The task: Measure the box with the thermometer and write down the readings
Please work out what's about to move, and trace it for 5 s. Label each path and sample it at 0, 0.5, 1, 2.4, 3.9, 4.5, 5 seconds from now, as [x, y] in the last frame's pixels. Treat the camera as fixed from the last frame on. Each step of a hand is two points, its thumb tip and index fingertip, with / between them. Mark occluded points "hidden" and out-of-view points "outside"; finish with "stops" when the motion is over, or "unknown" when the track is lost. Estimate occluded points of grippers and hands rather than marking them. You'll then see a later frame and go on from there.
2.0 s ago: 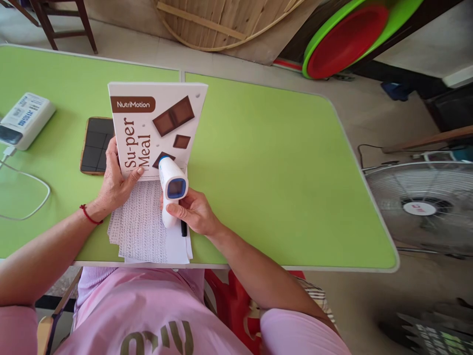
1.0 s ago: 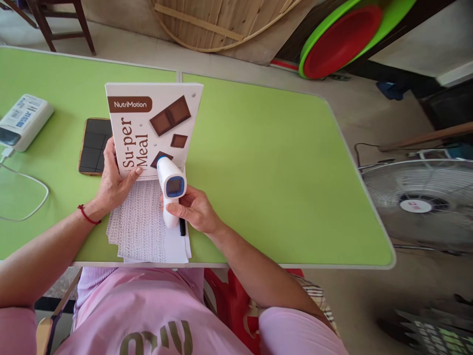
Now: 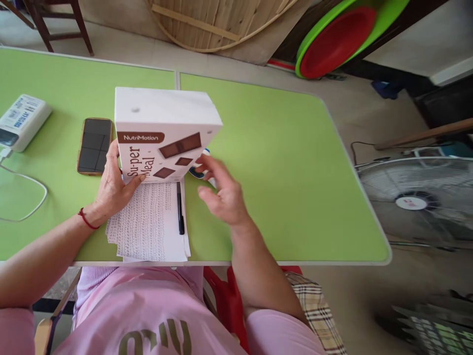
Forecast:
white NutriMotion Super Meal box: [164, 136] [168, 126] [175, 129] stops
black pen: [180, 208] [180, 208] [180, 207] [212, 233] [212, 234] [212, 234] [217, 235]
left hand: [147, 181]/[124, 140] [139, 175]/[136, 147] [143, 179]/[112, 135] [166, 225]/[173, 200] stops
right hand: [197, 187]/[196, 152] [176, 200]/[195, 151] [171, 192]/[182, 189] [180, 216]/[179, 220] [180, 217]/[181, 222] [180, 215]/[181, 220] [185, 216]/[185, 220]

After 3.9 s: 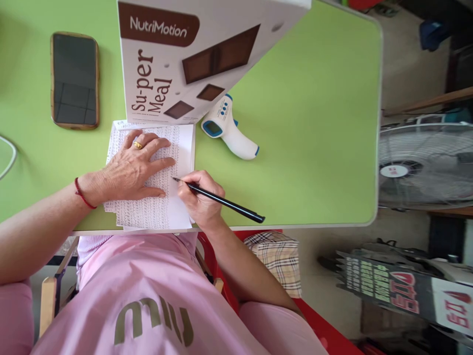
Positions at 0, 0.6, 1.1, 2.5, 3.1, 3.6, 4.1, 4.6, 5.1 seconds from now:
white NutriMotion Super Meal box: [194, 49] [194, 49] [194, 49] [194, 49] [194, 49] [184, 35] [185, 9] [171, 46] [171, 46]
white and blue infrared thermometer: [230, 130] [230, 130] [230, 130] [230, 130] [230, 130] [230, 130] [230, 130] [215, 128] [187, 157]
black pen: [220, 200] [220, 200] [226, 201] [226, 199] [198, 169] [207, 165] stops
left hand: [165, 192]/[173, 165] [164, 191]/[173, 165] [165, 190]/[174, 165] [164, 191]/[174, 166] [147, 140]/[140, 113] [143, 133]/[126, 70] [143, 138]/[107, 62] [138, 127]/[117, 78] [138, 126]/[118, 73]
right hand: [181, 182]/[182, 188] [182, 181]/[183, 185] [187, 181]/[188, 186] [186, 180]/[186, 185] [190, 145]/[176, 140] [195, 144]/[218, 97] [198, 157]/[237, 98] [206, 139]/[217, 122] [177, 180]/[176, 172]

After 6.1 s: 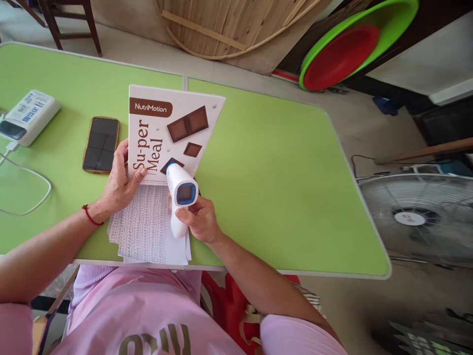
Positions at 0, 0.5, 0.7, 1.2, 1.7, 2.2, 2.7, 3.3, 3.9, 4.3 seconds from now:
white NutriMotion Super Meal box: [171, 133] [171, 132] [171, 132] [170, 132] [171, 133] [173, 135] [185, 127] [177, 133] [184, 137] [184, 137]
white and blue infrared thermometer: [181, 198] [179, 197] [180, 197] [190, 193] [214, 168] [216, 179] stops
black pen: [202, 205] [202, 205] [202, 205] [202, 205] [202, 205] [202, 205] [202, 205] [202, 205] [223, 215] [208, 246]
left hand: [147, 173]/[139, 141] [148, 173]/[138, 141] [148, 173]/[138, 140] [147, 174]/[138, 140] [148, 174]/[140, 141] [148, 175]/[140, 148] [144, 173]/[146, 159] [144, 171]/[142, 148] [165, 202]/[169, 192] [167, 218]/[171, 201]
right hand: [172, 212]/[172, 208] [170, 213]/[169, 206] [172, 213]/[170, 207] [183, 207]/[178, 200] [206, 175]/[217, 168] [198, 196]/[201, 165] [185, 213]/[214, 162] [187, 198]/[198, 165] [220, 202]/[207, 186] [196, 234]/[201, 213]

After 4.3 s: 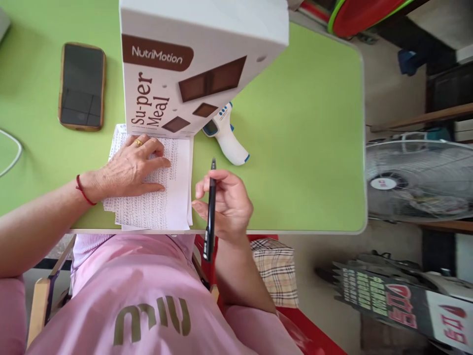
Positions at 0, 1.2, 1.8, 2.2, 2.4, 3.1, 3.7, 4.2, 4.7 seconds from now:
right hand: [196, 199]/[205, 176] [181, 189]/[179, 191] [184, 189]/[181, 190] [184, 190]/[181, 191] [184, 189]/[182, 191] [186, 190]/[183, 193] stops

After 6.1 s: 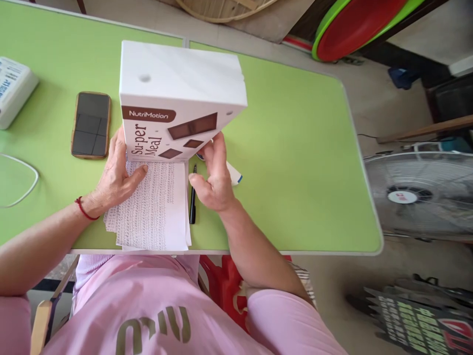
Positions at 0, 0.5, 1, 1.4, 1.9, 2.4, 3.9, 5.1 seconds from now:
white NutriMotion Super Meal box: [177, 104] [202, 84] [173, 112] [168, 108] [168, 107] [169, 106] [168, 105] [180, 91]
white and blue infrared thermometer: [229, 172] [229, 172] [229, 172] [212, 152] [184, 183] [183, 182] [196, 173] [215, 162]
left hand: [147, 165]/[143, 128] [160, 187]/[134, 120] [149, 167]/[131, 121] [146, 163]/[127, 115] [144, 162]/[127, 115] [144, 162]/[130, 114] [145, 163]/[127, 116] [141, 158]/[133, 132]
right hand: [185, 172]/[214, 128] [186, 176]/[237, 127] [192, 168]/[216, 126] [203, 163]/[210, 155] [168, 196]/[176, 195] [169, 192]/[176, 195] [182, 183]/[188, 182] [181, 185]/[198, 134]

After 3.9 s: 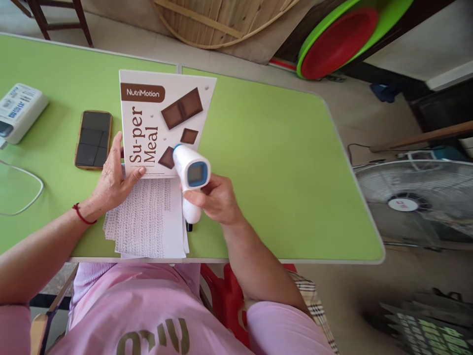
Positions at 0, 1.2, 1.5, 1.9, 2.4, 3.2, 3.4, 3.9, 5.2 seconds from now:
white NutriMotion Super Meal box: [165, 121] [174, 110] [173, 119] [179, 124] stops
white and blue infrared thermometer: [191, 181] [208, 171] stops
black pen: [189, 226] [189, 226] [189, 226] [189, 226] [207, 226] [216, 229] [219, 229] [212, 235] [214, 236]
left hand: [145, 173]/[128, 130] [141, 168]/[133, 144] [136, 163]/[131, 144] [137, 164]/[121, 127] [159, 200]/[161, 190] [164, 223]/[172, 199] stops
right hand: [179, 191]/[185, 190] [179, 193]/[193, 146] [176, 186]/[182, 150] [187, 188]/[192, 185] [203, 218]/[202, 195] [186, 217]/[183, 216] [183, 218]/[184, 217] [180, 218]/[180, 220] [181, 217]/[183, 221]

